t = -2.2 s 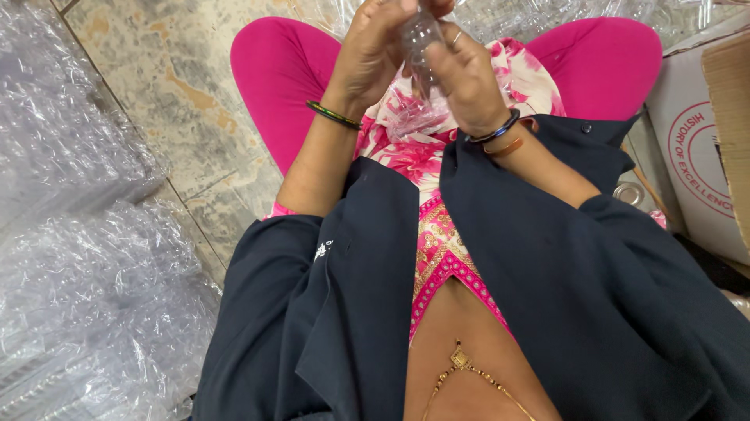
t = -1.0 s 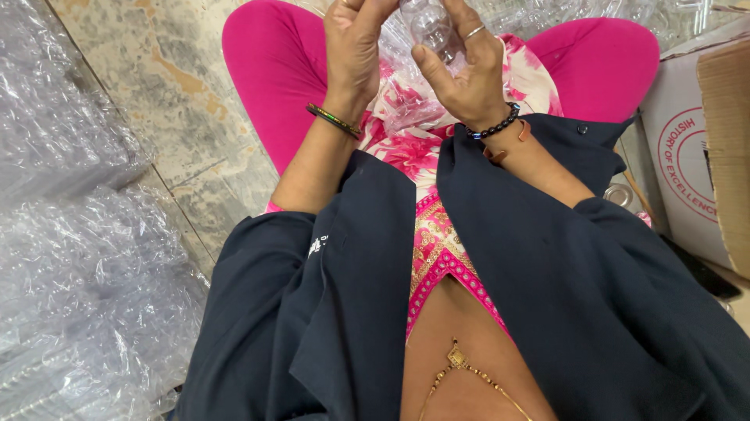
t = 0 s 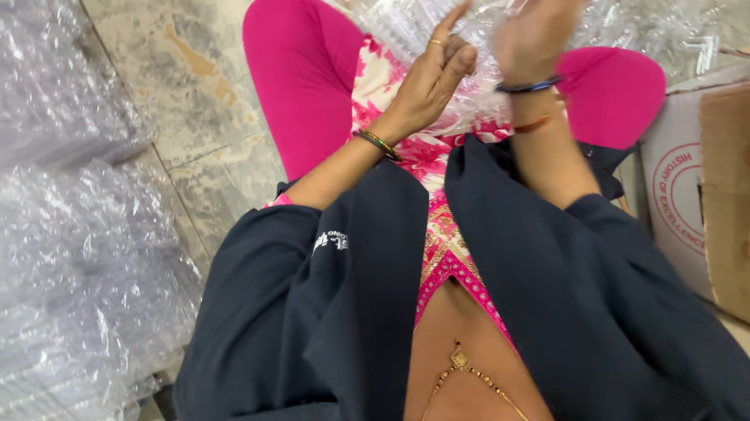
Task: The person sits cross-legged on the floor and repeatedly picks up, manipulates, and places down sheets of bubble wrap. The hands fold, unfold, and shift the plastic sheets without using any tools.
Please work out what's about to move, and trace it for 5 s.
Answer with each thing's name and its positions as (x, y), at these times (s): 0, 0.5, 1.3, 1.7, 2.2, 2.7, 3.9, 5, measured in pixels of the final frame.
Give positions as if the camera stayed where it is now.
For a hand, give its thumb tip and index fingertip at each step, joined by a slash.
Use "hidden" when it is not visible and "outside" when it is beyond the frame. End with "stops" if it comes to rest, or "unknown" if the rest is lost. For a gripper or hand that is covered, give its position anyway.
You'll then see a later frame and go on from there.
clear ribbed plastic bottle: (450, 36) (438, 41) (445, 45) (416, 24) (449, 35) (463, 44) (450, 58) (460, 59)
left hand: (463, 55)/(457, 10) outside/(445, 3) (420, 28)/outside outside outside (435, 67)/(436, 20) (430, 33)/(430, 19) (438, 63)/(447, 33)
right hand: outside (469, 23)/(430, 19) outside (439, 23)/outside (484, 15)/(433, 30) (469, 64)/(481, 30) (441, 74)/(450, 33) (456, 85)/(481, 42)

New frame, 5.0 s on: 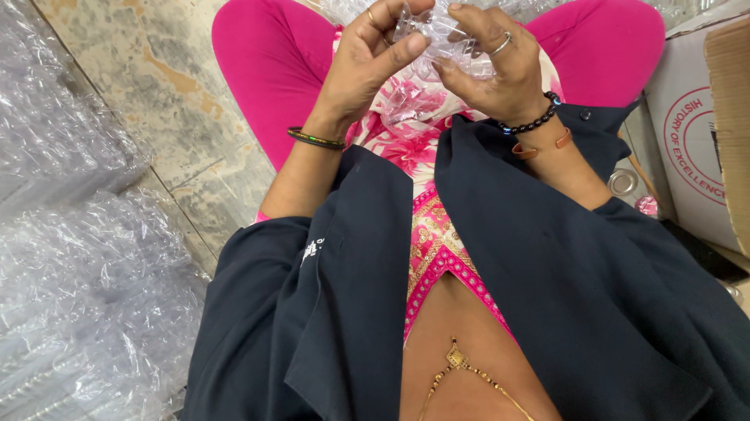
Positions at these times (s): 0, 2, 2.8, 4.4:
clear plastic pack of bottles: hidden (424, 20) (394, 15) outside
left hand: (417, 43)/(423, 9) outside outside outside
right hand: (440, 62)/(458, 13) outside (427, 3)/outside outside

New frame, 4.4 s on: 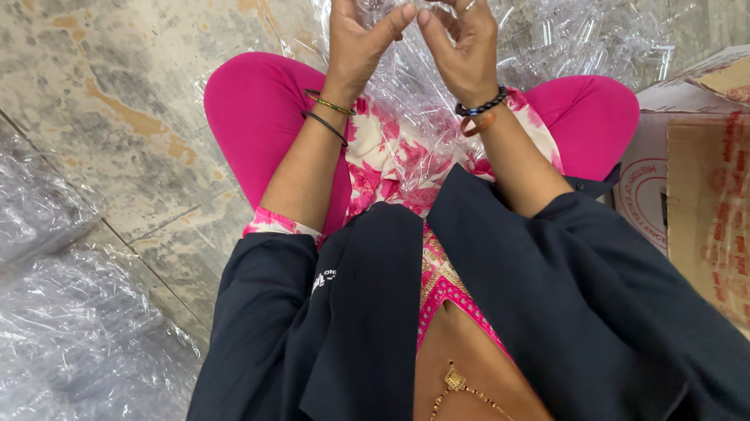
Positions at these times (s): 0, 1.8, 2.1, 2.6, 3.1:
clear ribbed plastic bottle: hidden hidden (465, 45) (444, 72) (425, 48)
clear plastic pack of bottles: (410, 70) (417, 53) (391, 65) stops
left hand: (405, 10)/outside (401, 32)/outside (425, 100)/(422, 61) (425, 54)/(446, 33) (400, 50)/outside
right hand: (423, 17)/outside outside (452, 66)/(467, 24) (471, 68)/(436, 59) (487, 15)/(462, 13)

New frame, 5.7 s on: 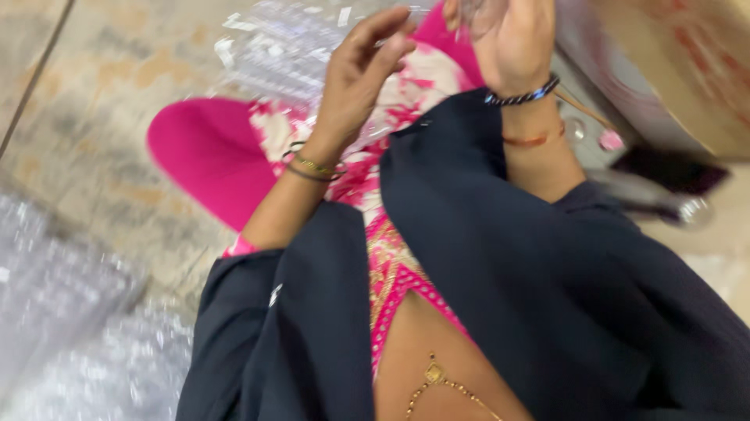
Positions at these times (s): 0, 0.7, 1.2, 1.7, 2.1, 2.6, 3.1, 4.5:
clear ribbed plastic bottle: (478, 14) (377, 32) (370, 41) (331, 37) (339, 33) hidden hidden hidden
crumpled clear plastic wrapper: (357, 136) (357, 136) (357, 136) (357, 136) (357, 136) (357, 136) (352, 111) (384, 103)
left hand: (398, 47)/(401, 18) (346, 32)/(360, 26) (318, 38)/(325, 36) (303, 63)/(312, 28) (316, 36)/(315, 12) (353, 72)/(347, 68) (357, 135)/(343, 103) (355, 114)/(333, 71)
right hand: outside/(485, 3) (387, 41)/(376, 13) (357, 71)/(357, 22) (340, 29)/(326, 14) (334, 45)/(325, 18) unknown

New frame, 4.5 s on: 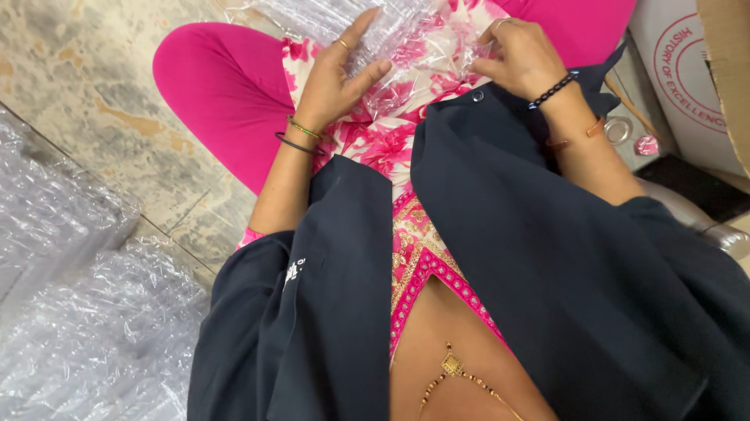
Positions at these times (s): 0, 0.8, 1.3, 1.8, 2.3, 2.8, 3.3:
clear ribbed plastic bottle: hidden (380, 23) (350, 8) outside outside (336, 7) (334, 8)
crumpled clear plastic wrapper: (428, 64) (406, 65) (406, 65) (406, 65) hidden hidden hidden
left hand: (385, 67)/(369, 11) (402, 48)/outside (378, 23)/outside outside (381, 22)/outside (375, 42)/outside (370, 36)/outside
right hand: (473, 64)/(484, 46) outside unknown

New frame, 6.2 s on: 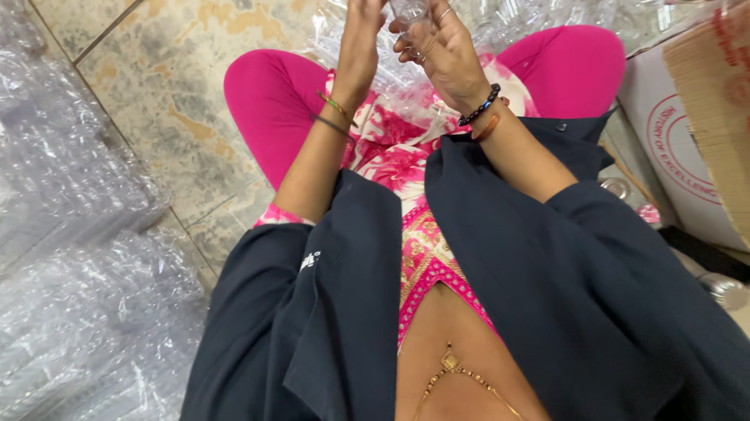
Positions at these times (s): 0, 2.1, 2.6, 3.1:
clear plastic pack of bottles: (381, 53) (409, 51) (409, 57) (407, 59)
left hand: (379, 10)/outside (394, 70)/(373, 33) (409, 81)/(388, 43) (415, 76)/(380, 48)

